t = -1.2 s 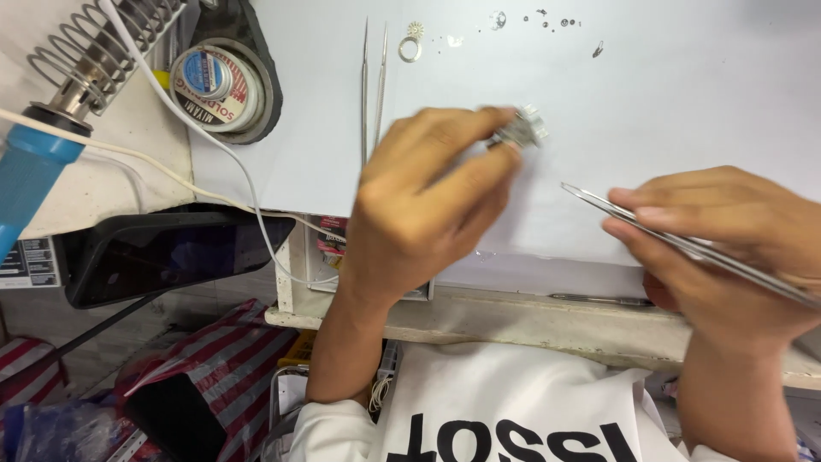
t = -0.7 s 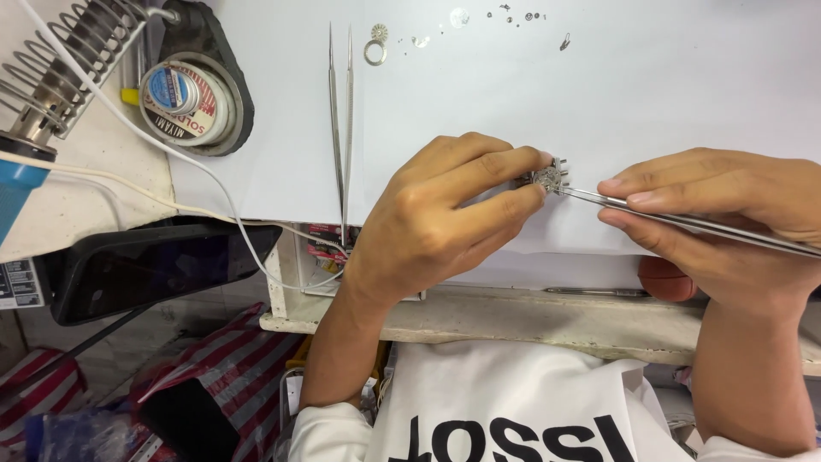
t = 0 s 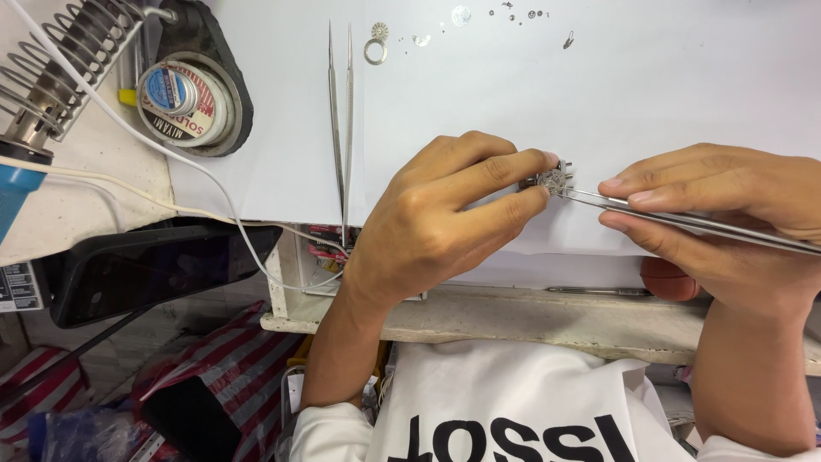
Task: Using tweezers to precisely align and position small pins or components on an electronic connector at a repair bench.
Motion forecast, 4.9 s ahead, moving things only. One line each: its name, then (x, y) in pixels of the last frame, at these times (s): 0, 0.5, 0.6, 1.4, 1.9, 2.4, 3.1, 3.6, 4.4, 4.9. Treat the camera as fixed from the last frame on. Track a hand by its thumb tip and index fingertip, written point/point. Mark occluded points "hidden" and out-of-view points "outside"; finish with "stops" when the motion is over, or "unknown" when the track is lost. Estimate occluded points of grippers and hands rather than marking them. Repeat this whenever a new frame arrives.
small metal holder with watch movement: (553, 180) (554, 180) (554, 181) (556, 189) (560, 193) (560, 196) (563, 185) (559, 182) stops
curved-tip steel tweezers: (702, 223) (702, 224) (705, 223) (611, 295) (575, 268) (573, 271) (777, 272) (742, 157) (741, 161) (733, 203)
left hand: (535, 185)/(531, 192) (536, 184)/(529, 194) (536, 183)/(531, 194) (550, 197)/(535, 211) (548, 197)/(539, 213) (550, 198)/(540, 217) (547, 194)/(542, 203) (542, 192)/(540, 201) (533, 183)/(535, 197) (537, 181)/(532, 196)
right hand: (603, 213)/(643, 201) (602, 212)/(645, 204) (608, 217)/(655, 204) (572, 309)/(554, 293) (543, 289)/(533, 284) (541, 291)/(532, 290) (687, 278)/(693, 255) (621, 175)/(647, 173) (671, 165)/(690, 162) (678, 218)/(699, 189)

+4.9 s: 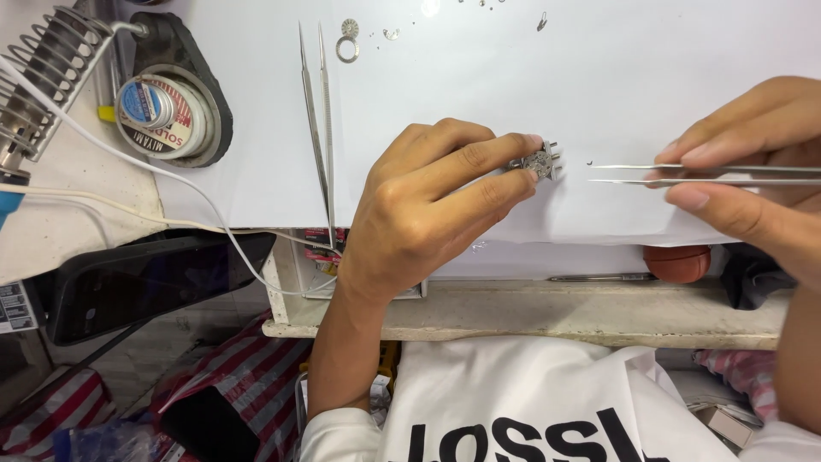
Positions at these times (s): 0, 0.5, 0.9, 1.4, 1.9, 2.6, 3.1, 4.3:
curved-tip steel tweezers: (731, 175) (705, 184) (684, 216) (679, 219) (678, 219) (614, 308) (593, 306) (667, 275)
left hand: (522, 165)/(517, 181) (515, 157)/(522, 177) (510, 157)/(520, 177) (508, 156)/(517, 179) (505, 153)/(512, 179) (505, 152)/(511, 178) (507, 160)/(510, 181) (515, 161)/(516, 176)
right hand: (674, 194)/(694, 163) (652, 180)/(668, 169) (613, 191)/(621, 189) (614, 191)/(616, 197) (611, 193)/(615, 204) (568, 240)/(580, 246) (555, 250)/(571, 255) (597, 250)/(639, 228)

